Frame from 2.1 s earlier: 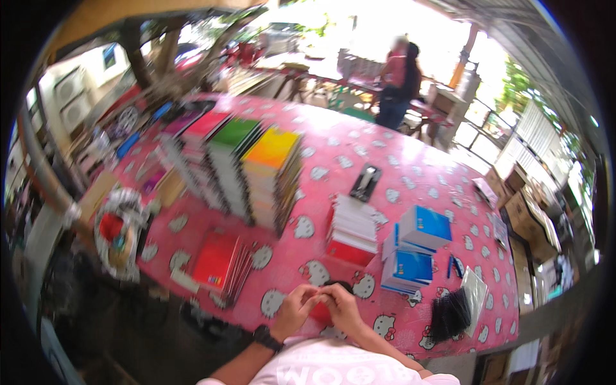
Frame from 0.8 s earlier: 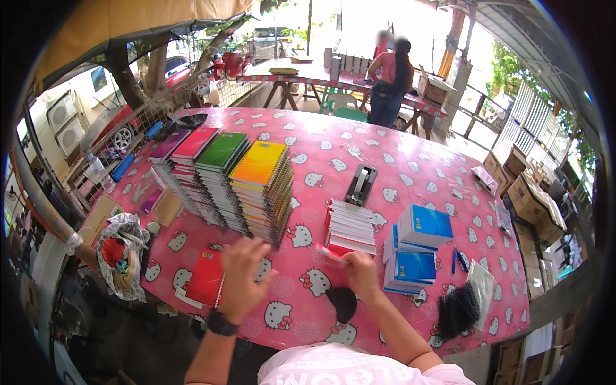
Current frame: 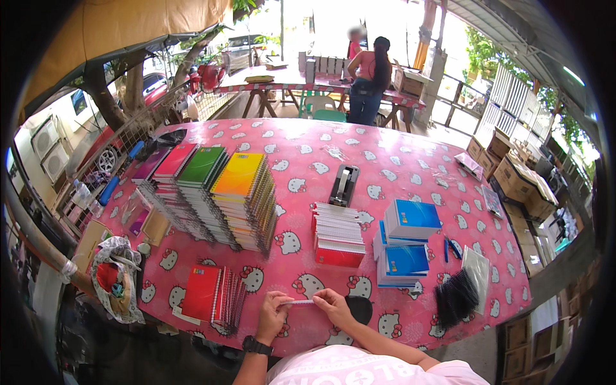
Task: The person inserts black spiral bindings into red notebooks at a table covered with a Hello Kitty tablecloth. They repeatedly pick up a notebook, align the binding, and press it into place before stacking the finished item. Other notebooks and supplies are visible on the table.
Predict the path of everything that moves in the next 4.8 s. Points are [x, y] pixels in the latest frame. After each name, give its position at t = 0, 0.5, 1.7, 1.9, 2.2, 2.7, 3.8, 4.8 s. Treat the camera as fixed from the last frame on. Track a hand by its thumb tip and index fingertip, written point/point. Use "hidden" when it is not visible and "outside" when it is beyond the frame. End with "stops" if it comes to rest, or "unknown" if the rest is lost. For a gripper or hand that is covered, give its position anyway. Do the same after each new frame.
red notebook: [300, 303] [296, 304] [297, 303] [301, 306] [304, 308] [305, 310] [307, 313] [307, 320]
black curved binding tool: [359, 309] [354, 322] [355, 312] [355, 312] [355, 312] [355, 312] [355, 313] [331, 318]
black spiral binding coil: hidden hidden [440, 306] [442, 304] [382, 308] [344, 309] [337, 321] hidden
left hand: [291, 307]/[291, 299] [304, 307]/[311, 300] [309, 306]/[313, 299] [311, 309]/[317, 303] [315, 311]/[320, 306] [320, 313]/[321, 305] [329, 322]/[329, 316] [312, 326]/[312, 313]
right hand: [316, 298]/[313, 297] [343, 298]/[344, 297] [436, 297]/[437, 290] [443, 291]/[441, 282] [383, 311]/[376, 296] [345, 312]/[342, 305] [360, 331]/[351, 307] [334, 323]/[329, 316]

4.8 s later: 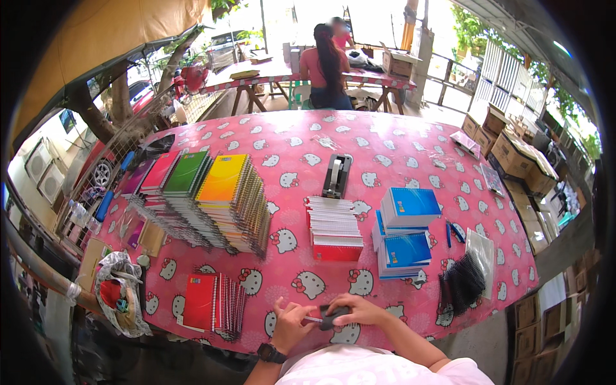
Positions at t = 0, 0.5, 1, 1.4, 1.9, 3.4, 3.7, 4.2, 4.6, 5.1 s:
red notebook: [310, 320] [303, 319] [300, 316] [303, 319] [305, 315] [309, 319] [306, 316] [208, 295] [174, 287] [198, 297]
black curved binding tool: [333, 317] [320, 314] [311, 309] [303, 310] [299, 304] stops
black spiral binding coil: hidden hidden hidden [319, 319] [309, 311] [304, 308] [274, 312] [212, 314] [159, 273] [212, 299]
left hand: [316, 324]/[314, 311] [311, 322]/[307, 300] [289, 317]/[288, 307] [288, 316]/[286, 303] [299, 314]/[297, 309] [295, 306]/[293, 303] [299, 306]/[294, 304] [173, 288]/[180, 286] [147, 296]/[150, 295] [187, 319]/[173, 315]
right hand: [337, 320]/[332, 313] [320, 321]/[320, 307] [308, 316]/[310, 305] [304, 314]/[304, 304] [304, 320]/[301, 303] [298, 308]/[301, 299] [302, 306]/[302, 300] [325, 325]/[317, 309] [329, 348]/[315, 349] [367, 343]/[352, 347]

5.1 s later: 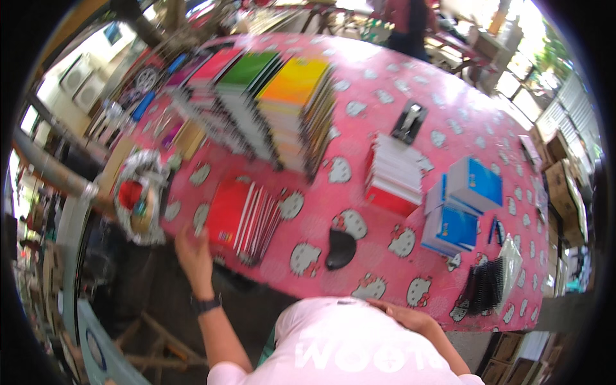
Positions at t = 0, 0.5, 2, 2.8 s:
red notebook: [390, 201] [390, 201] [389, 198] [379, 255]
black curved binding tool: [340, 248] [340, 248] [346, 248] [332, 228]
left hand: [206, 233]/[192, 225] [283, 305]/[278, 303] [349, 265]/[353, 238] [365, 258]/[372, 250]
right hand: [385, 309]/[367, 307] [396, 299]/[393, 300] [400, 197]/[398, 192] [383, 261]/[385, 256]

